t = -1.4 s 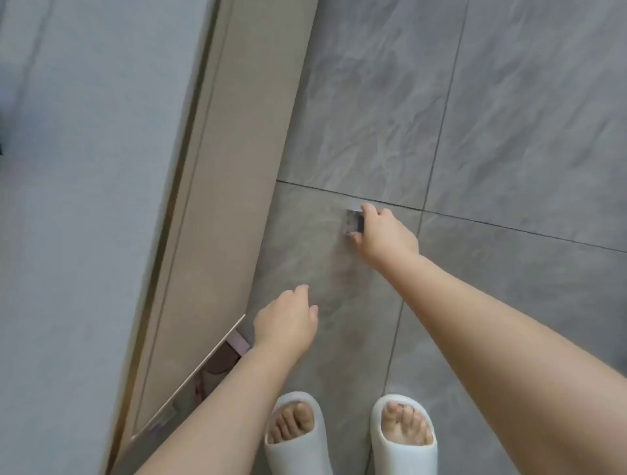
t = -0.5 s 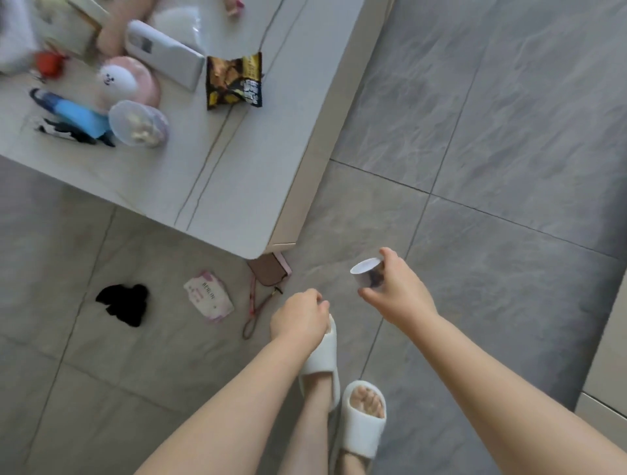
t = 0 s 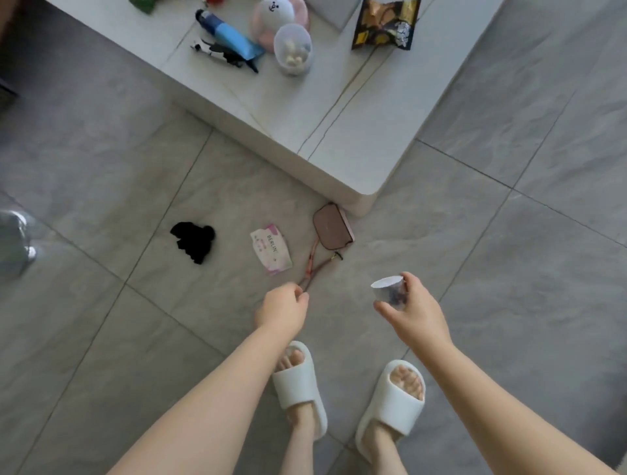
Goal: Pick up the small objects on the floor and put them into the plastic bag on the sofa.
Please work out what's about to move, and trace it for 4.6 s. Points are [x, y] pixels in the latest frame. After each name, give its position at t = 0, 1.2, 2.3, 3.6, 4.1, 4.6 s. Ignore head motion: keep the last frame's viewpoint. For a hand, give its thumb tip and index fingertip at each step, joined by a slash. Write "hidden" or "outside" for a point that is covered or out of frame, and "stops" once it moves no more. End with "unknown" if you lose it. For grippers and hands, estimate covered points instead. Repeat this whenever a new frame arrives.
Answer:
small clear plastic container: [390, 291] [360, 270] [201, 246] hidden hidden hidden
pink purse with strap: [332, 227] [334, 227] [95, 215] hidden hidden hidden
left hand: [301, 291]/[302, 293] [333, 228]/[322, 233] [87, 207]/[107, 216] unknown
right hand: [380, 303]/[395, 285] [351, 270]/[364, 270] [165, 271]/[219, 227] unknown

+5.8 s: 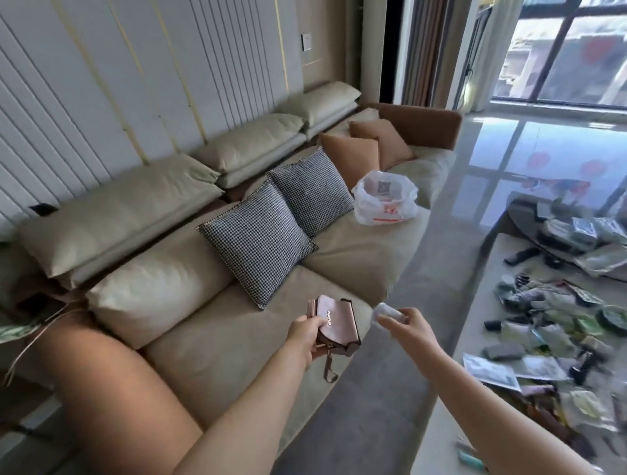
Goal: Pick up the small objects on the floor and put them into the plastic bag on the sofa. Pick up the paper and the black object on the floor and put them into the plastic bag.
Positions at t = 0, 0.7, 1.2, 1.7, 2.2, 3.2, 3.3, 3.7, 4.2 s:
small clear plastic container: [387, 315] [406, 237] [424, 203] [416, 180] [401, 160] [385, 206] stops
pink purse with strap: [337, 322] [366, 243] [387, 210] [384, 183] [380, 168] [375, 214] [374, 214] [366, 210] [366, 210]
slim pink stick packet: [312, 308] [348, 222] [373, 189] [372, 165] [367, 153] [369, 198] [368, 198] hidden hidden
left hand: [327, 323]/[327, 316] [358, 233]/[356, 230] [381, 200]/[380, 197] [380, 174]/[381, 171] [377, 155]/[372, 159] [371, 201]/[370, 201] [370, 201]/[366, 199] [377, 183]/[376, 184] [415, 168]/[412, 174]
right hand: [379, 317]/[388, 319] [399, 230]/[408, 234] [419, 195]/[425, 200] [413, 172]/[417, 175] [400, 151]/[402, 157] [387, 198]/[388, 200] [387, 197]/[388, 199] [392, 182]/[393, 185] [435, 173]/[434, 178]

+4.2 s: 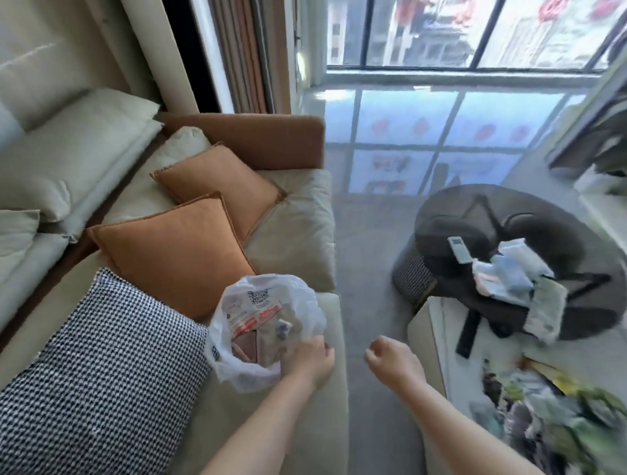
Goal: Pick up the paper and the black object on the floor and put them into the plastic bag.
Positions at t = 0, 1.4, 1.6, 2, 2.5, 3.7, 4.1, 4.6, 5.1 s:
left hand: [329, 345]/[324, 347] outside unknown

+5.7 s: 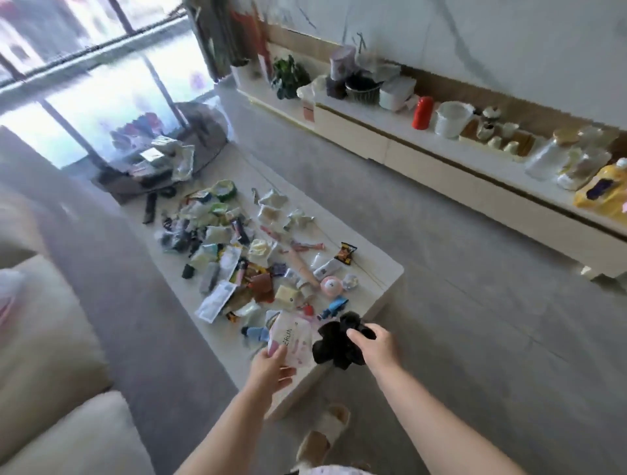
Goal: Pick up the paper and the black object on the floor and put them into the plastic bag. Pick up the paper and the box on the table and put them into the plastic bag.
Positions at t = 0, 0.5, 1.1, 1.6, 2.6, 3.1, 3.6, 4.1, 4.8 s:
white and pink tissue pack: [291, 340] [124, 378] outside outside outside outside outside outside outside
black flower hair claw: [341, 342] [168, 366] outside outside outside outside outside outside outside
left hand: [284, 346]/[286, 351] [97, 404]/[101, 401] outside outside outside outside outside outside outside/[3, 249]
right hand: [347, 331]/[353, 333] [169, 355]/[181, 349] outside/[5, 354] outside outside outside outside outside [5, 236]/[18, 237]

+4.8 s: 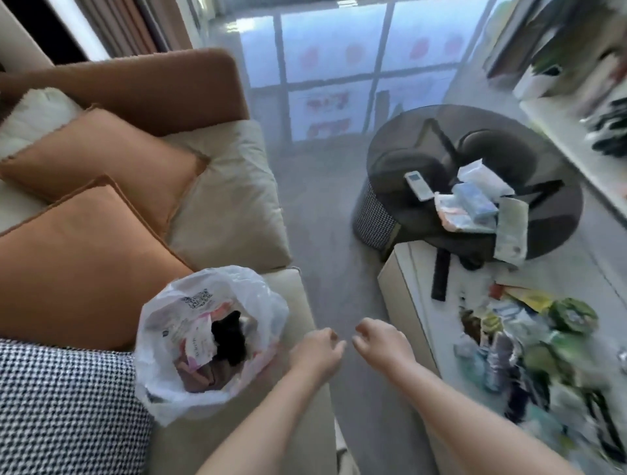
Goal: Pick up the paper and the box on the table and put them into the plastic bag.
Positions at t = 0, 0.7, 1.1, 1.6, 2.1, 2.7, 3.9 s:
small gray box: outside outside outside outside outside outside [271, 365]
clear white printed sachet: outside outside outside outside outside outside [322, 358]
left hand: [342, 339]/[335, 339] outside outside outside outside outside [275, 381]/[259, 365]
right hand: [354, 331]/[356, 326] outside outside outside outside outside [333, 357]/[329, 334]

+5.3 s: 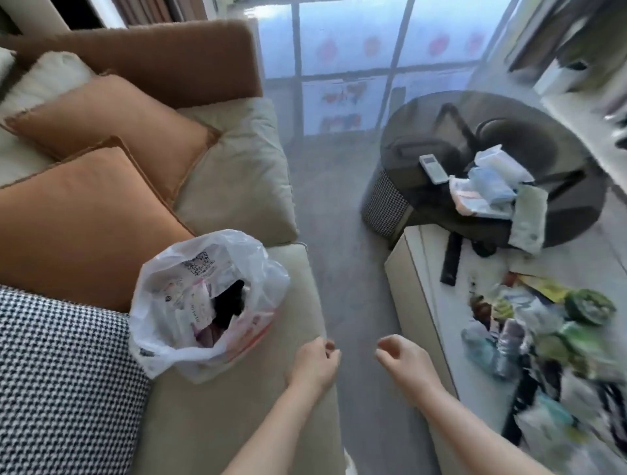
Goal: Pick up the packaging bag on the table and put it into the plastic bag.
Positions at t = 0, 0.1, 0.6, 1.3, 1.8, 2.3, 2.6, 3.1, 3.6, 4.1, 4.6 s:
cream and teal packets: [545, 427] [545, 427] [545, 427] [545, 427] [551, 423] [548, 428] [551, 424] [551, 425] [571, 438] [564, 440] [449, 403]
white L'Oreal sachet: [593, 471] [593, 471] [593, 471] [593, 471] [586, 466] [581, 466] outside outside outside outside [521, 418]
pink tube with black cap: hidden hidden hidden hidden hidden hidden hidden hidden outside outside [579, 399]
left hand: [336, 346]/[334, 344] [366, 355]/[362, 352] [519, 431]/[506, 427] [569, 456]/[551, 437] [547, 427]/[535, 396] [551, 434]/[532, 411] [550, 430]/[534, 415] [555, 418]/[540, 398] [573, 433]/[562, 417] [573, 435]/[549, 421] [442, 398]/[437, 389]
right hand: [375, 351]/[374, 346] [408, 367]/[406, 361] outside/[574, 467] outside [580, 471]/outside outside outside outside outside outside [546, 406]/[547, 381]

